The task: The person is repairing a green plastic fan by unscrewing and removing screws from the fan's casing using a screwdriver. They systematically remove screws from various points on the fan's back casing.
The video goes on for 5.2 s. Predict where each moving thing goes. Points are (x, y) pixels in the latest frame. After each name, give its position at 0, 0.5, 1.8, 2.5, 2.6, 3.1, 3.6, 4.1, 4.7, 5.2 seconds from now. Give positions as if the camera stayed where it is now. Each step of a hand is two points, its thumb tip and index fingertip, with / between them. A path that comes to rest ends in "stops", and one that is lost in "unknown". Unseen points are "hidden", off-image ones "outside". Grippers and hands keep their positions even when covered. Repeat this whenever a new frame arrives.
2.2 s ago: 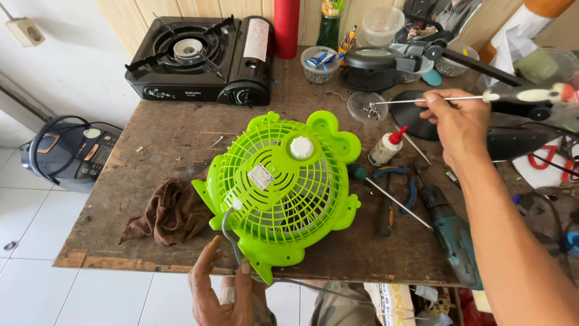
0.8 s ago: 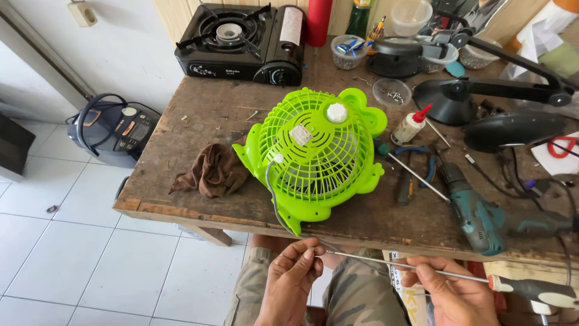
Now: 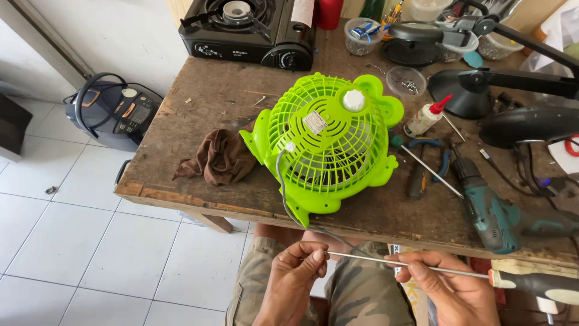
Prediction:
long screwdriver with gray, cream and orange handle: (485, 276) (481, 258) (437, 225) (370, 200) (369, 194) (375, 202) (387, 195) (394, 191) (403, 201) (397, 188)
small metal screw: (326, 253) (330, 258) (327, 206) (325, 207) hidden hidden hidden hidden hidden hidden
left hand: (322, 254)/(325, 251) (326, 258)/(326, 257) (300, 261)/(301, 247) (303, 249)/(305, 249) (305, 238)/(308, 239) (337, 209)/(332, 224) (339, 208)/(338, 211) (342, 207)/(338, 211) (334, 213)/(339, 206) (338, 210)/(340, 206)
right hand: (416, 266)/(400, 260) (413, 259)/(396, 258) (369, 217)/(362, 212) (335, 209)/(340, 208) (333, 204)/(347, 210) (330, 199)/(359, 213) (341, 200)/(345, 202) (348, 199)/(355, 202) (347, 202)/(350, 198) (346, 201)/(353, 197)

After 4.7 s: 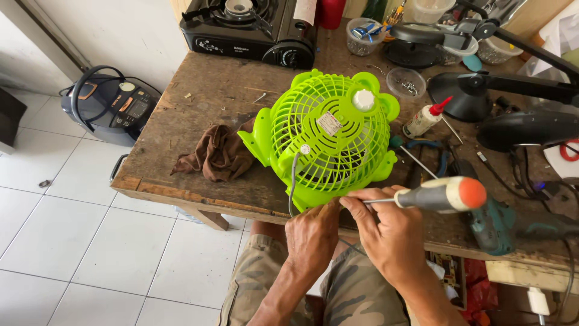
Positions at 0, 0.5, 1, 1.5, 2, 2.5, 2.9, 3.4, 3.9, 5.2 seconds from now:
green frog-shaped plastic fan: (324, 139) (328, 138) (330, 135) (336, 130) (336, 130) (336, 130) (336, 130) (347, 129) (341, 129) (333, 132)
long screwdriver with gray, cream and orange handle: (401, 198) (395, 185) (405, 197) (400, 193) (401, 189) (400, 194) (392, 189) (389, 193) (388, 186) (520, 242)
left hand: (331, 210)/(337, 203) (335, 207)/(337, 203) (340, 208)/(338, 201) (287, 246)/(287, 238) (288, 242)/(291, 248) (295, 244)/(298, 240) (285, 217)/(287, 217) (291, 191)/(290, 191) (291, 195)/(291, 194) (276, 169)/(275, 169)
right hand: (345, 199)/(348, 194) (344, 197)/(351, 194) (406, 200)/(489, 193) (415, 198)/(473, 181) (423, 201)/(455, 182) (412, 200)/(452, 194) (417, 203)/(444, 178) (423, 199)/(418, 182) (422, 206)/(428, 182) (494, 225)/(479, 217)

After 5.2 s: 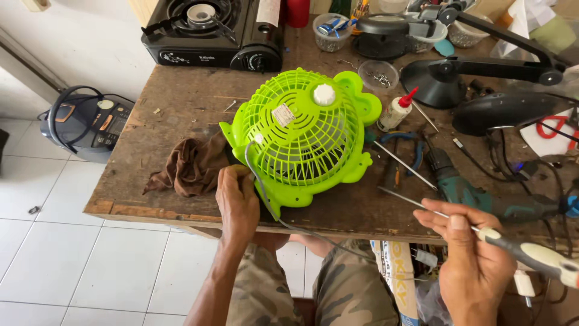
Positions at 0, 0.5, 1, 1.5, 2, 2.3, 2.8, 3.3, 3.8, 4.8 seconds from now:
long screwdriver with gray, cream and orange handle: (484, 234) (479, 226) (387, 200) (357, 242) (347, 260) (353, 260) (464, 274) (464, 250) (437, 229) (392, 192)
left hand: (248, 179)/(248, 178) (256, 198)/(254, 196) (276, 238)/(277, 230) (287, 240)/(288, 237) (302, 218)/(305, 215) (308, 209)/(312, 206) (320, 207)/(315, 211) (320, 208)/(316, 210) (321, 208)/(319, 209) (325, 207)/(320, 199)
right hand: (458, 219)/(446, 211) (425, 202)/(413, 197) (374, 170)/(365, 163) (342, 207)/(335, 195) (333, 224)/(326, 207) (337, 227)/(330, 207) (401, 231)/(387, 217) (390, 232)/(375, 222) (371, 222)/(364, 215) (347, 201)/(349, 199)

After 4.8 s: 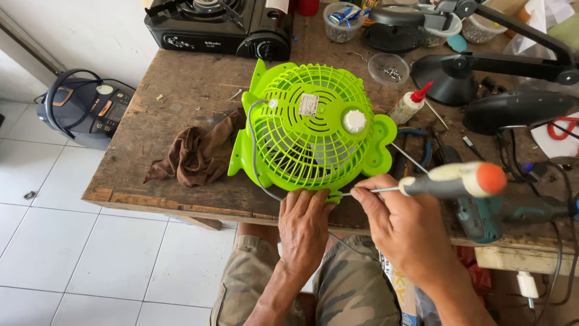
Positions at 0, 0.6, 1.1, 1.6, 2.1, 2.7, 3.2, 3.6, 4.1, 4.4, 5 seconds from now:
long screwdriver with gray, cream and orange handle: (406, 187) (400, 178) (402, 185) (398, 171) (397, 173) (395, 165) (397, 159) (396, 157) (415, 153) (398, 164) (395, 158)
left hand: (332, 201)/(328, 192) (335, 197)/(332, 202) (335, 196)/(332, 201) (335, 201)/(331, 192) (328, 201)/(330, 190) (330, 203)/(333, 191) (331, 202)/(322, 188) (330, 200)/(321, 182) stops
right hand: (358, 194)/(360, 192) (352, 187)/(345, 175) (367, 193)/(385, 166) (405, 171)/(456, 143) (426, 174)/(475, 150) (423, 172)/(466, 142) (425, 161)/(467, 132) (416, 162)/(464, 131) (414, 154)/(479, 136) (413, 152)/(473, 133) (413, 151)/(464, 132)

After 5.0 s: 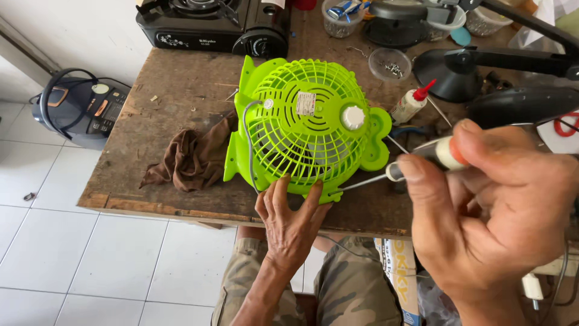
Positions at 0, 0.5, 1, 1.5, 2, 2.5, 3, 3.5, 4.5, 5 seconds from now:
right hand: (415, 165)/(470, 145) (425, 170)/(471, 137) (418, 166)/(482, 152) (425, 181)/(473, 149) (409, 173)/(475, 158) (424, 177)/(476, 153) (406, 173)/(472, 154) (429, 169)/(488, 155) (427, 167)/(485, 148) (426, 177)/(482, 145)

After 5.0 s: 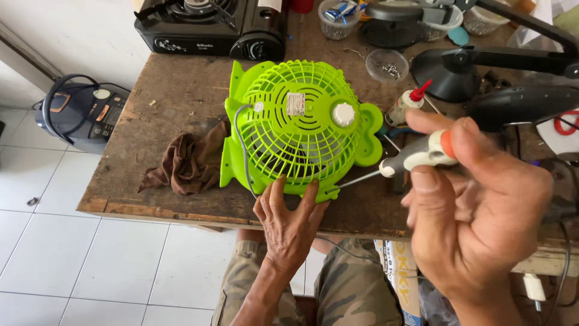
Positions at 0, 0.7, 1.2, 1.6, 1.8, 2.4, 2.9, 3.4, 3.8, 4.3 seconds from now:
long screwdriver with gray, cream and orange handle: (389, 168) (397, 169) (401, 174) (394, 166) (397, 173) (399, 174) (400, 175) (392, 164) (391, 162) (399, 161)
right hand: (420, 177)/(474, 144) (433, 173)/(481, 143) (418, 162)/(489, 147) (410, 171)/(481, 148) (423, 169)/(481, 150) (416, 177)/(488, 154) (417, 177)/(490, 152) (426, 165)/(478, 133) (418, 159)/(468, 135) (410, 155)/(472, 130)

